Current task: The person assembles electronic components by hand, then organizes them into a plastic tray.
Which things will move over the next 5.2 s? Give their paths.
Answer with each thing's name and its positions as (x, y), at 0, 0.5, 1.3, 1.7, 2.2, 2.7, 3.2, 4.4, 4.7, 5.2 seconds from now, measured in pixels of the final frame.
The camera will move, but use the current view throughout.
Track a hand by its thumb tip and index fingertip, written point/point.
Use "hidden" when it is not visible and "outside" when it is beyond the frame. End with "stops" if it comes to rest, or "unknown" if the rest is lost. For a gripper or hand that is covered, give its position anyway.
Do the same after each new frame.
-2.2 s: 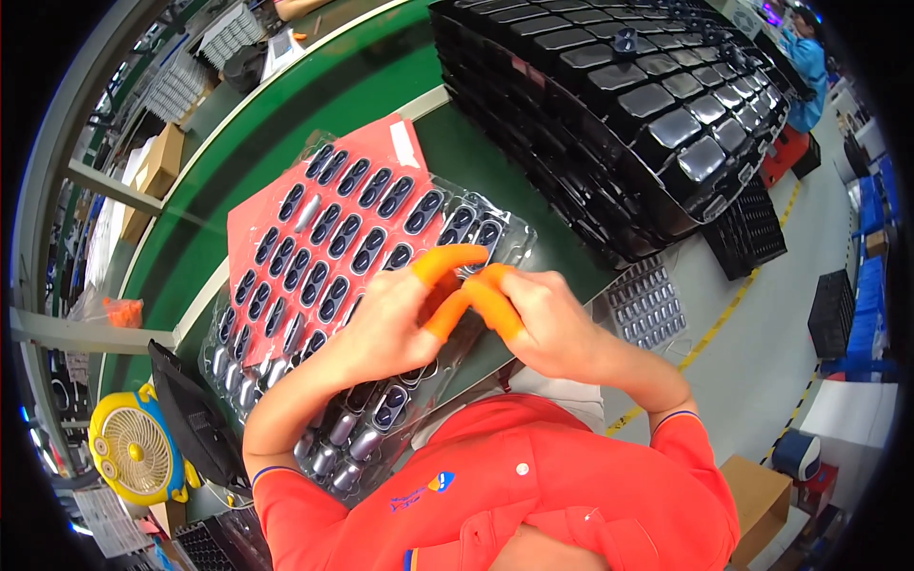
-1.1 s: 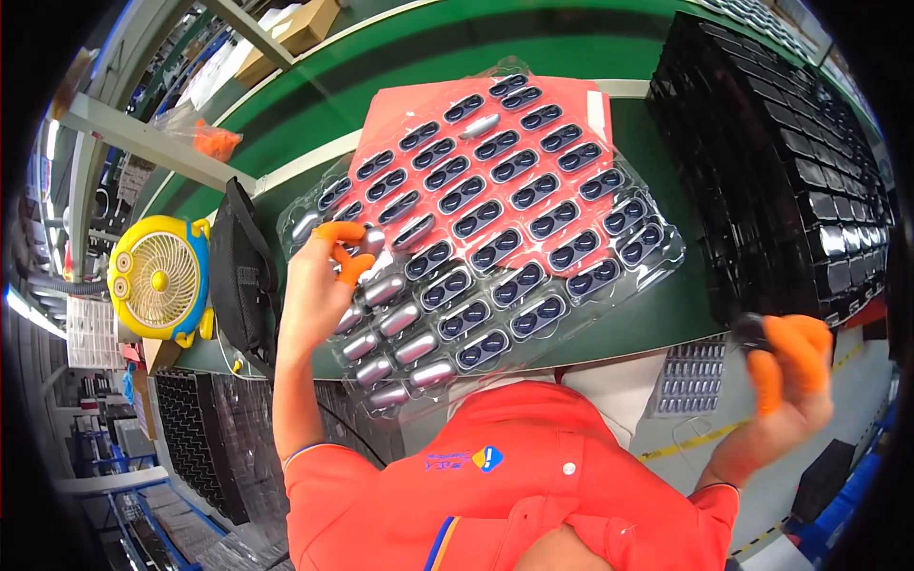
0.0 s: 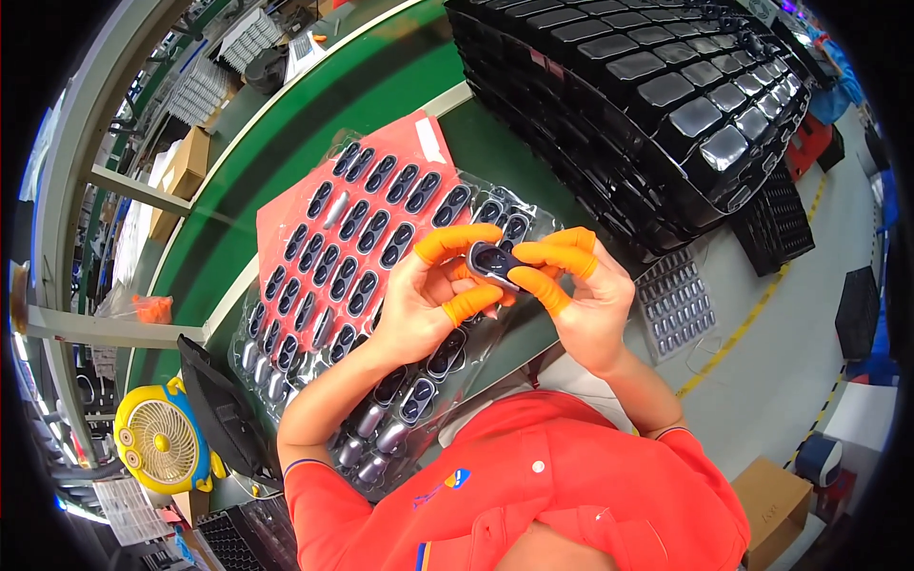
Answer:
silver case shell: (493, 268) (491, 286) (496, 294) (504, 301) (514, 284) (515, 272) (519, 291) (539, 302) (516, 292) (530, 262)
dark earbud case insert: (498, 263) (492, 284) (497, 294) (504, 307) (514, 290) (516, 277) (519, 291) (541, 302) (517, 297) (528, 262)
left hand: (496, 296)/(495, 236) (503, 315)/(501, 247) (499, 305)/(503, 271) (494, 302)/(501, 280) (499, 294)/(497, 272) (514, 287)/(509, 267) (527, 289)/(525, 275) (540, 304)/(528, 297) (506, 298)/(501, 273) (500, 277)/(508, 255)
right hand: (522, 277)/(524, 251) (515, 288)/(520, 266) (511, 312)/(522, 268) (521, 299)/(519, 274) (526, 284)/(524, 251) (534, 276)/(528, 249) (533, 280)/(526, 255) (532, 301)/(546, 274) (528, 291)/(525, 261) (541, 256)/(534, 240)

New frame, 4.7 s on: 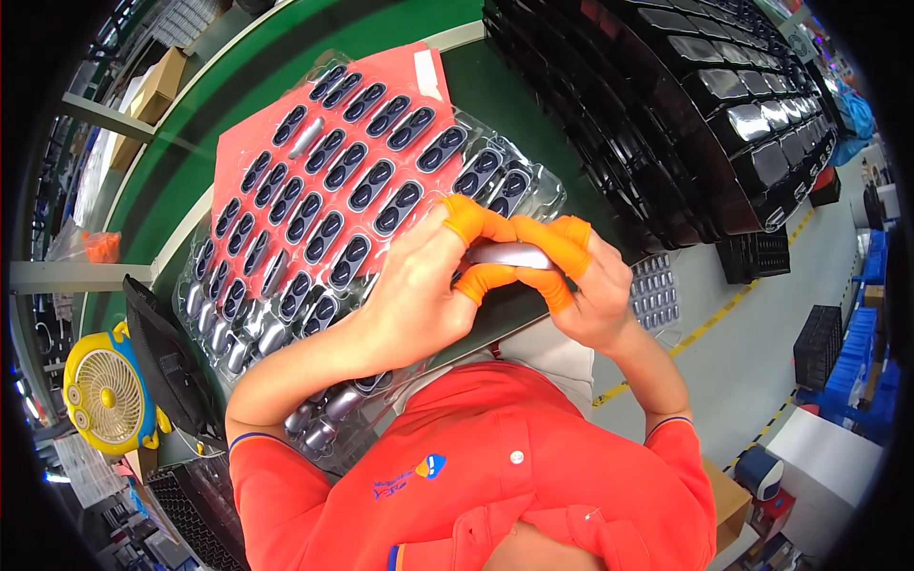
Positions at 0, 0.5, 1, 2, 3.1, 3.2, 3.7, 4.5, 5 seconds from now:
silver case shell: (508, 257) (532, 225) (519, 238) (526, 261) (539, 270) (539, 272) (538, 268) (413, 320) (251, 320)
dark earbud case insert: (508, 263) (529, 225) (518, 240) (526, 261) (539, 270) (539, 272) (538, 268) (413, 321) (251, 320)
left hand: (495, 262)/(497, 232) (495, 237)/(507, 212) (486, 243)/(500, 217) (512, 257)/(518, 248) (509, 282)/(527, 254) (504, 272)/(517, 254) (489, 257)/(495, 232) (384, 346)/(379, 305) (257, 341)/(238, 320)
right hand: (524, 258)/(527, 223) (547, 221)/(540, 201) (536, 238)/(528, 214) (545, 239)/(529, 229) (557, 241)/(543, 243) (544, 244)/(533, 236) (553, 247)/(518, 253) (491, 279)/(478, 298) (517, 290)/(502, 291)

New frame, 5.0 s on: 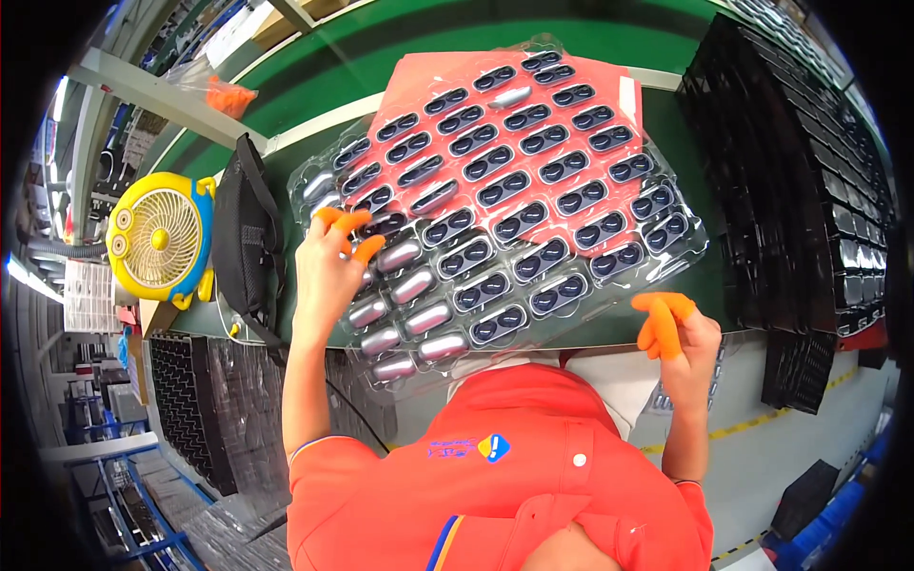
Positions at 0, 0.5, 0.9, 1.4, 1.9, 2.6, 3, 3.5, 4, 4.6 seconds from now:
silver case shell: (398, 256) (380, 226) (569, 182) (650, 223) (680, 242) (680, 280) (690, 281) (684, 272) (667, 282) (678, 279)
dark earbud case insert: hidden hidden hidden (880, 228) (874, 220) (819, 260) (719, 270) (719, 268) (722, 275) (695, 281)
left hand: (377, 248)/(368, 220) (385, 244)/(384, 210) (561, 203)/(586, 158) (650, 247)/(675, 206) (679, 263)/(708, 223) (671, 290)/(705, 249) (682, 287)/(710, 245) (679, 282)/(708, 242) (665, 285)/(691, 253) (675, 289)/(696, 250)
right hand: (657, 308)/(642, 303) (798, 389)/(789, 377) unknown

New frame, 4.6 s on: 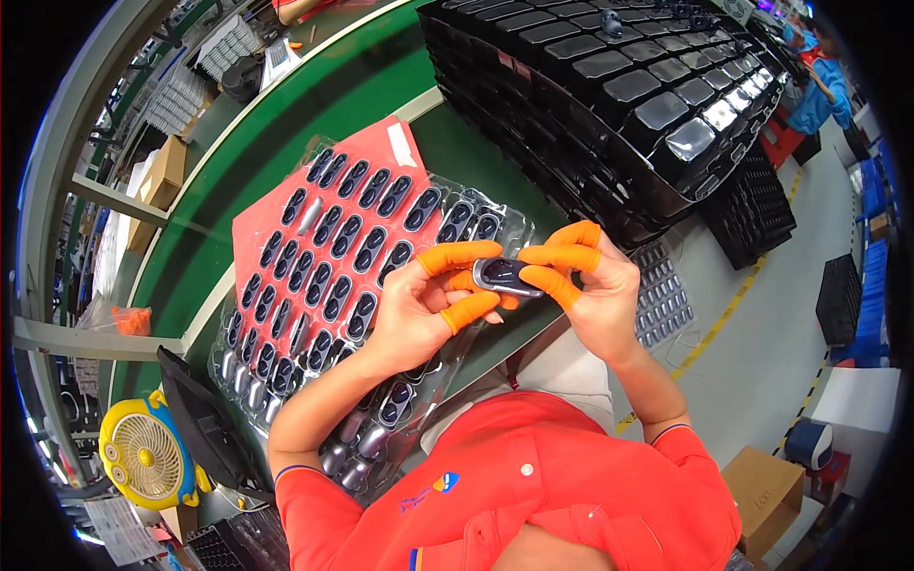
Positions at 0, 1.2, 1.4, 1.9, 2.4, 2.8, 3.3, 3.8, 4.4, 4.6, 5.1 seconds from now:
silver case shell: (506, 280) (492, 301) (498, 278) (508, 272) (514, 276) (520, 259) (519, 308) (507, 310) (468, 357) (329, 384) (309, 376)
dark earbud case insert: (510, 276) (492, 304) (498, 278) (508, 271) (513, 276) (520, 259) (519, 308) (507, 310) (467, 357) (329, 384) (309, 376)
left hand: (493, 297)/(496, 248) (489, 306)/(497, 282) (485, 278)/(495, 258) (482, 278)/(500, 253) (485, 277)/(500, 250) (504, 295)/(503, 261) (496, 290)/(499, 251) (487, 302)/(500, 279) (437, 372)/(439, 337) (332, 409)/(316, 388) (326, 405)/(309, 392)
right hand: (532, 277)/(531, 256) (510, 290)/(507, 271) (514, 276)/(510, 258) (527, 267)/(523, 252) (510, 281)/(501, 266) (536, 258)/(520, 238) (535, 268)/(495, 277) (505, 279)/(492, 314) (455, 310)/(452, 365) (462, 324)/(457, 364) (528, 342)/(518, 352)

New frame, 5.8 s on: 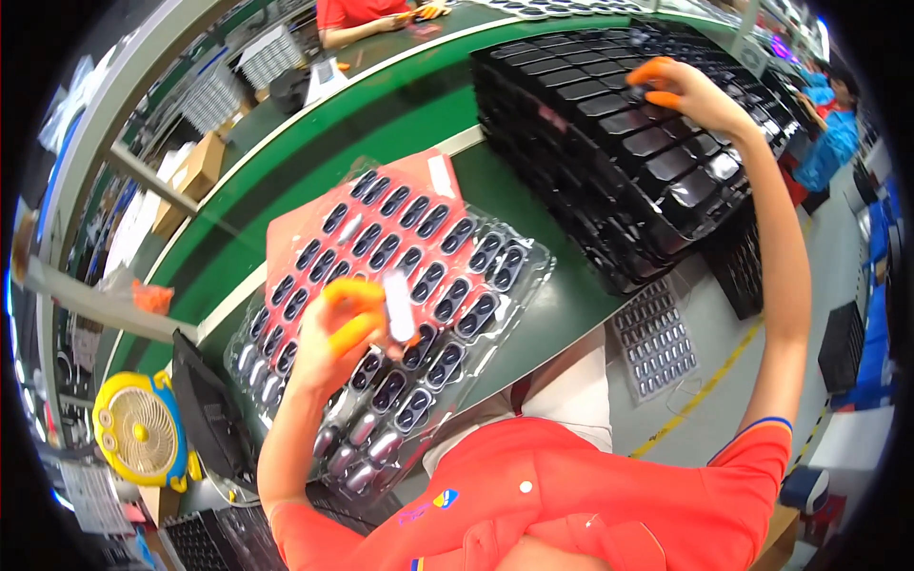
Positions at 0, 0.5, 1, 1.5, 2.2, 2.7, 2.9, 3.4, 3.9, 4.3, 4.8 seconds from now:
silver case shell: (398, 307) (479, 292) (521, 324) (521, 324) (530, 320) (526, 320) (520, 319) (514, 322) (525, 311) (521, 315) (543, 300)
dark earbud case insert: (638, 90) (646, 262) (565, 270) (568, 295) (535, 316) (529, 317) (521, 322) (514, 324) (525, 309) (521, 315) (543, 300)
left hand: (377, 320)/(379, 286) (476, 312)/(485, 252) (517, 346)/(532, 299) (513, 338)/(527, 300) (516, 336)/(527, 292) (512, 326)/(517, 292) (508, 322)/(511, 298) (516, 319)/(519, 306) (509, 310)/(522, 288) (510, 313)/(523, 292) (532, 327)/(530, 301)
right hand: (655, 97)/(636, 77) (637, 266)/(641, 209) (574, 295)/(574, 258) (566, 294)/(569, 264) (557, 308)/(564, 296) (544, 309)/(555, 290) (527, 323)/(533, 297) (531, 313)/(530, 297) (540, 302)/(536, 293) (534, 313)/(532, 302) (561, 281)/(544, 271)

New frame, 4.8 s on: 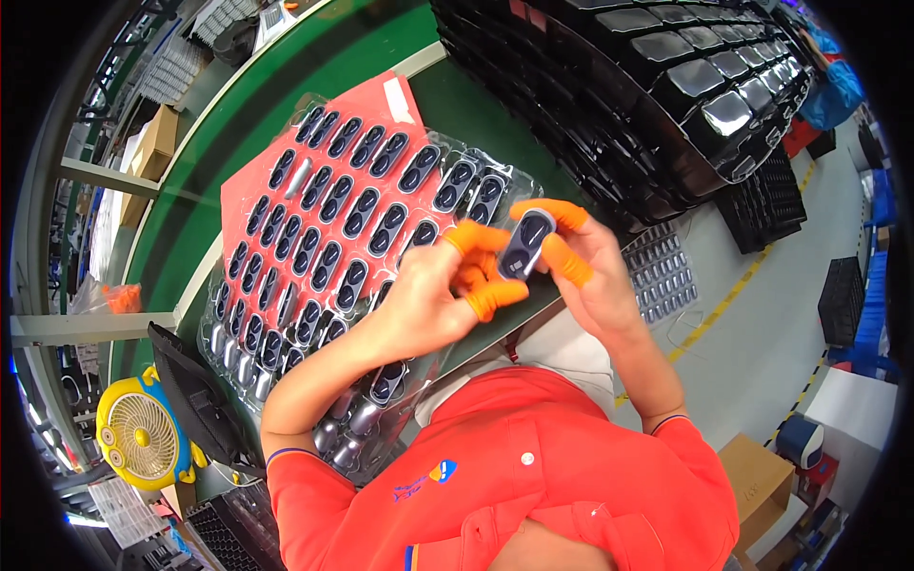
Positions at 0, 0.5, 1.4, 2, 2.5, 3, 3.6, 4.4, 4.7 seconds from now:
silver case shell: (526, 244) (515, 288) (299, 387) hidden hidden hidden hidden hidden hidden
dark earbud case insert: (526, 244) (515, 288) (299, 387) hidden hidden hidden hidden hidden hidden
silver case shell: (344, 401) (344, 401) (344, 401) (338, 408) (332, 346) (379, 242) (489, 266) (496, 241) (494, 247)
dark earbud case insert: hidden hidden hidden hidden hidden outside (529, 206) (502, 237) (499, 243)
left hand: (513, 280)/(509, 245) (502, 268)/(502, 242) (309, 413)/(285, 387) (341, 417)/(324, 400) (318, 356)/(307, 322) (385, 268)/(381, 178) (482, 292)/(494, 198) (483, 268)/(491, 208) (480, 271)/(488, 213)
right hand: (547, 220)/(526, 207) (521, 270)/(504, 265) (511, 250)/(486, 268) (610, 321)/(591, 306) outside outside (560, 179)/(554, 156) (533, 239)/(539, 213) (524, 249)/(527, 221)

